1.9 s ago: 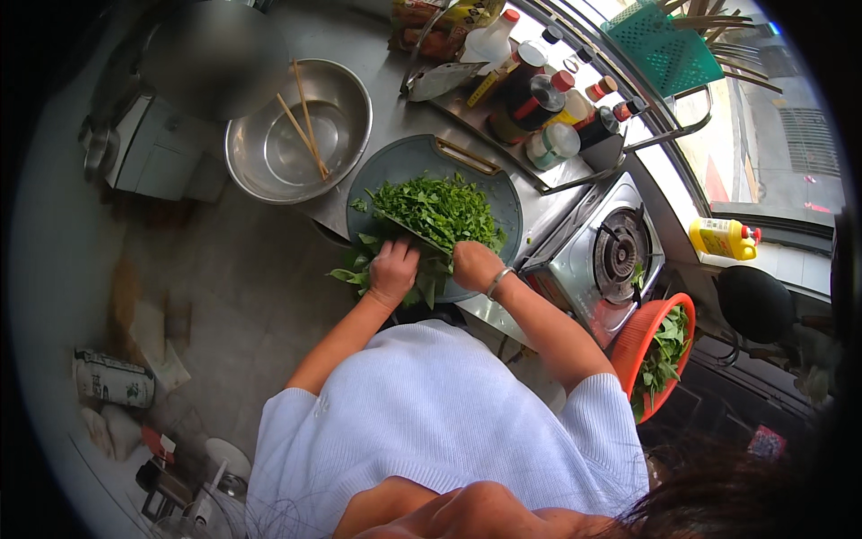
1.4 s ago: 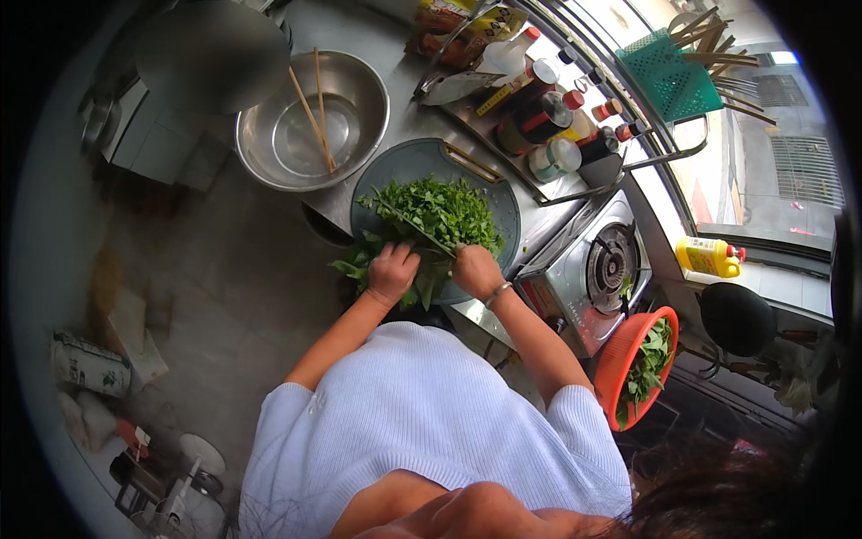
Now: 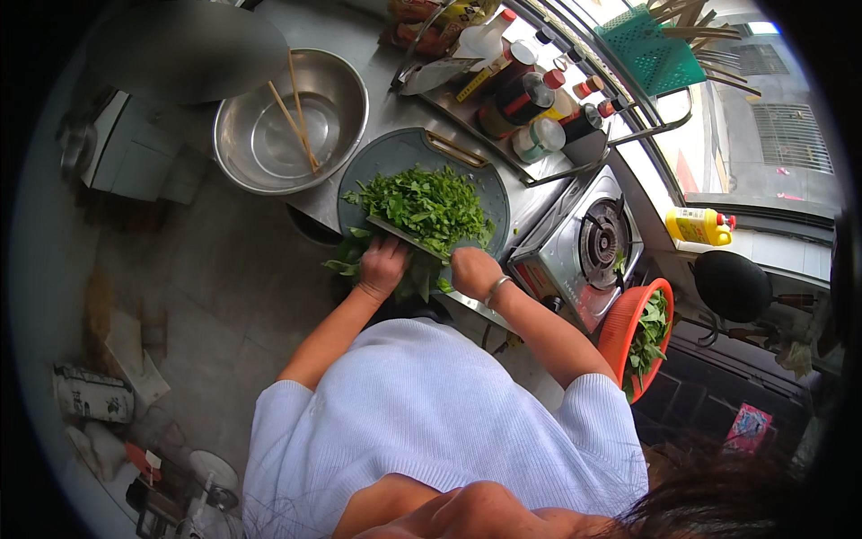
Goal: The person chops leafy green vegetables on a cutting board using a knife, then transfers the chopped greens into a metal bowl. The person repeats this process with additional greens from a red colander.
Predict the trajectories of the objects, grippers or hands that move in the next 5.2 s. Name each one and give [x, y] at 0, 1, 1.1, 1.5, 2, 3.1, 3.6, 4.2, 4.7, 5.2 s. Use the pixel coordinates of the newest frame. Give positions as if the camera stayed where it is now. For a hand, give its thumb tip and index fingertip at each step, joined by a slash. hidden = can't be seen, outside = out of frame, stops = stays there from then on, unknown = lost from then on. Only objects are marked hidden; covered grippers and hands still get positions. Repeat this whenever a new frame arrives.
kitchen cleaver: [412, 241] [415, 246] [407, 246] [409, 240] [407, 222] [409, 220] [413, 238] [408, 225] [408, 241] [407, 228]
right hand: [459, 271]/[459, 272] [457, 273]/[460, 271] [455, 274]/[457, 273] [452, 272]/[453, 272] [441, 249]/[444, 247] [444, 249]/[446, 247] [459, 269]/[459, 267] [442, 249]/[445, 247] [456, 270]/[458, 271] [442, 256]/[444, 254]

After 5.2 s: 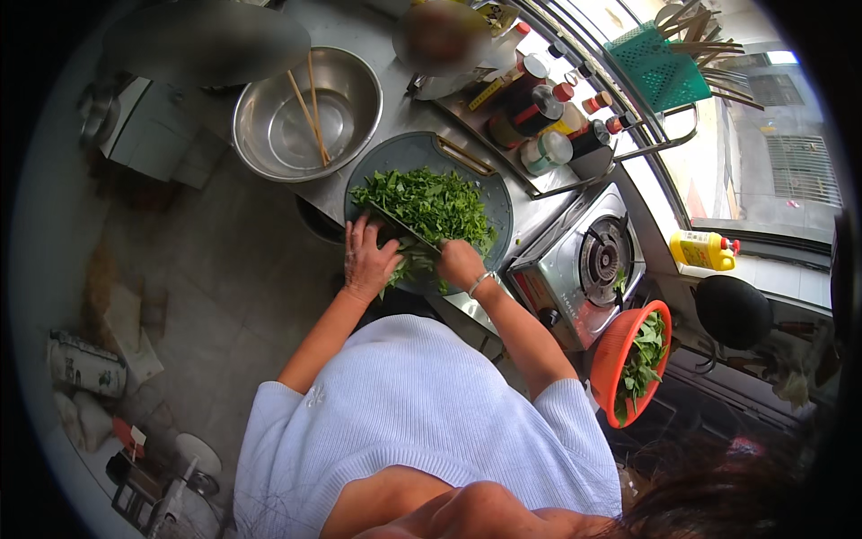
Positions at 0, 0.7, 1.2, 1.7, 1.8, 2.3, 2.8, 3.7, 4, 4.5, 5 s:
kitchen cleaver: [409, 230] [470, 228] [446, 230] [450, 234] [448, 240] [445, 241] [451, 248] [398, 231] [413, 232] [411, 236] [410, 227]
left hand: [396, 256]/[392, 245] [388, 243]/[387, 231] [419, 259]/[398, 245] [387, 253]/[390, 237] [379, 245]/[383, 231] [372, 231]/[357, 180] [375, 225]/[379, 196] [386, 251]/[392, 245] [383, 253]/[394, 234] [389, 249]/[397, 242] [396, 260]/[401, 245]
right hand: [442, 260]/[444, 258] [484, 270]/[486, 262] [466, 268]/[470, 264] [470, 272]/[475, 263] [468, 274]/[471, 264] [460, 277]/[463, 269] [463, 286]/[467, 278] [436, 258]/[438, 260] [442, 259]/[445, 257] [446, 270]/[448, 271] [439, 256]/[441, 254]

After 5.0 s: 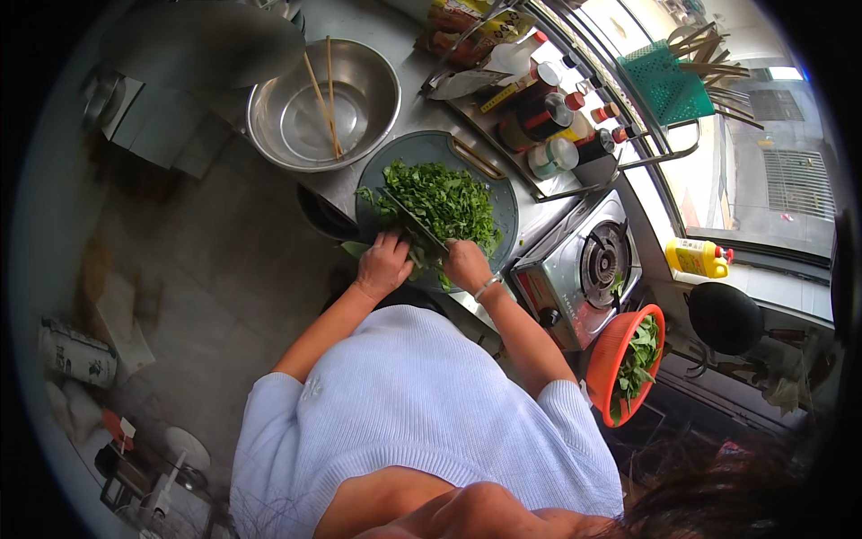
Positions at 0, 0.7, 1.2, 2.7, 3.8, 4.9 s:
kitchen cleaver: [418, 224] [406, 233] [431, 235] [419, 244] [415, 234] [419, 243]
left hand: [404, 255]/[410, 240] [403, 253]/[408, 247] [391, 235]/[385, 201] [407, 256]/[411, 250] [408, 267]/[410, 259] [391, 257]/[396, 248]
right hand: [446, 253]/[447, 252] [441, 260]/[442, 260] [453, 266]/[456, 263] [454, 277]/[455, 278] [443, 267]/[446, 269] [445, 279]/[448, 277]

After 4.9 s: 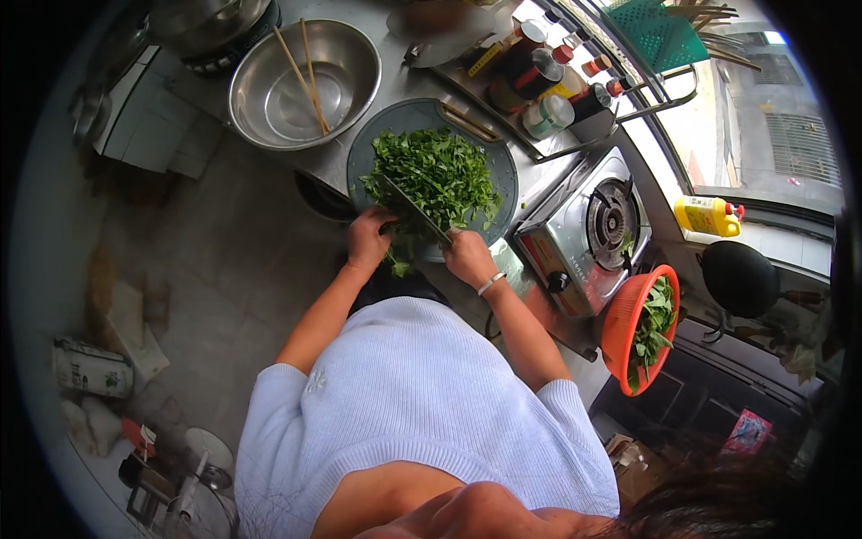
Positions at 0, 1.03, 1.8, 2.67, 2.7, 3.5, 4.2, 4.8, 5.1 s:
kitchen cleaver: [418, 213] [488, 202] [495, 206] [477, 206] [477, 206] [449, 204] [442, 185] [440, 201] [429, 192]
left hand: [389, 229]/[394, 220] [409, 209]/[426, 199] [412, 183]/[450, 169] [404, 229]/[421, 210] [403, 226]/[420, 209] [420, 201]/[422, 195] [421, 217]/[430, 195] [421, 208]/[426, 201] [422, 213]/[425, 209]
right hand: [447, 248]/[450, 246] [495, 245]/[500, 240] [492, 247]/[497, 243] [477, 249]/[484, 242] [477, 250]/[483, 242] [460, 239]/[464, 238] [458, 226]/[460, 222] [464, 244]/[468, 247] [452, 232]/[454, 230]

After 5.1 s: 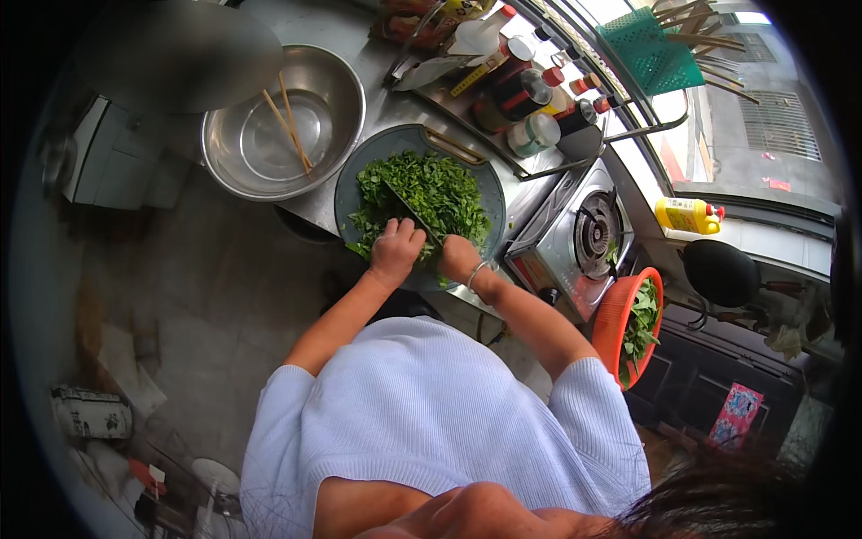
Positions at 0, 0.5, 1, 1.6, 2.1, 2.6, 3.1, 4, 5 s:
kitchen cleaver: [416, 217] [440, 219] [424, 226] [429, 220] [421, 223] [415, 224] [401, 210] [406, 222] [401, 239]
left hand: [414, 243]/[416, 239] [405, 244]/[410, 222] [402, 242]/[405, 239] [392, 234]/[393, 219] [397, 237]/[391, 196] [392, 227]/[399, 219] [395, 230]/[398, 226] [390, 237]/[395, 232] [385, 248]/[384, 250]
right hand: [443, 256]/[445, 253] [461, 265]/[465, 261] [455, 272]/[459, 274] [449, 261]/[453, 256] [445, 262]/[450, 257] [442, 260]/[446, 258] [430, 251]/[434, 250] [435, 264]/[439, 264] [435, 274]/[439, 276]

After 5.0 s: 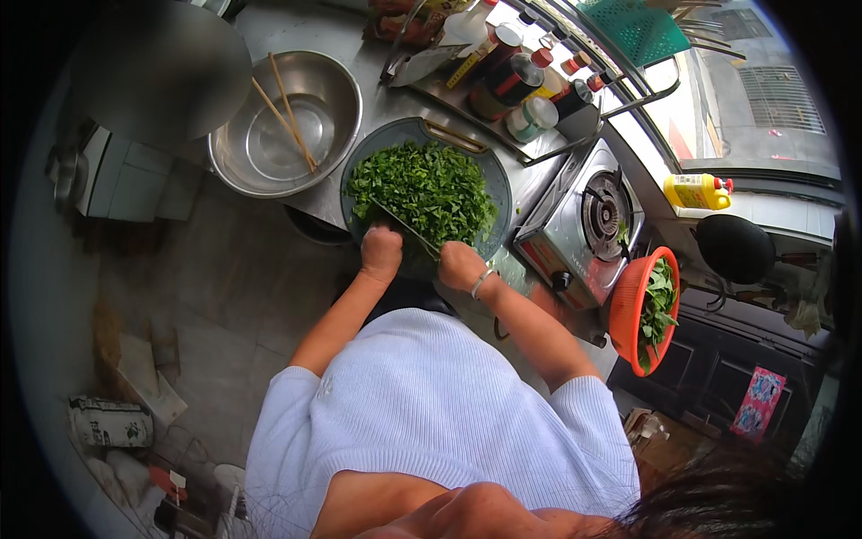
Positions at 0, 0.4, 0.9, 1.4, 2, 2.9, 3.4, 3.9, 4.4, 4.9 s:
kitchen cleaver: [408, 230] [412, 223] [498, 190] [498, 201] [481, 197] [433, 198] [495, 199] [485, 219] [474, 221] [501, 220]
left hand: [393, 241]/[392, 242] [396, 242]/[401, 229] [447, 289]/[465, 278] [424, 243]/[440, 232] [416, 229]/[442, 198] [423, 226]/[435, 213] [412, 244]/[428, 187] [440, 247]/[424, 186] [450, 240]/[454, 219] [473, 246]/[477, 225]
right hand: [444, 263]/[449, 265] [444, 254]/[445, 249] [495, 232]/[494, 227] [499, 245]/[503, 244] [492, 241]/[493, 240] [455, 239]/[459, 239] [498, 240]/[502, 239] [476, 248]/[477, 259] [449, 261]/[453, 267] [467, 263]/[473, 270]

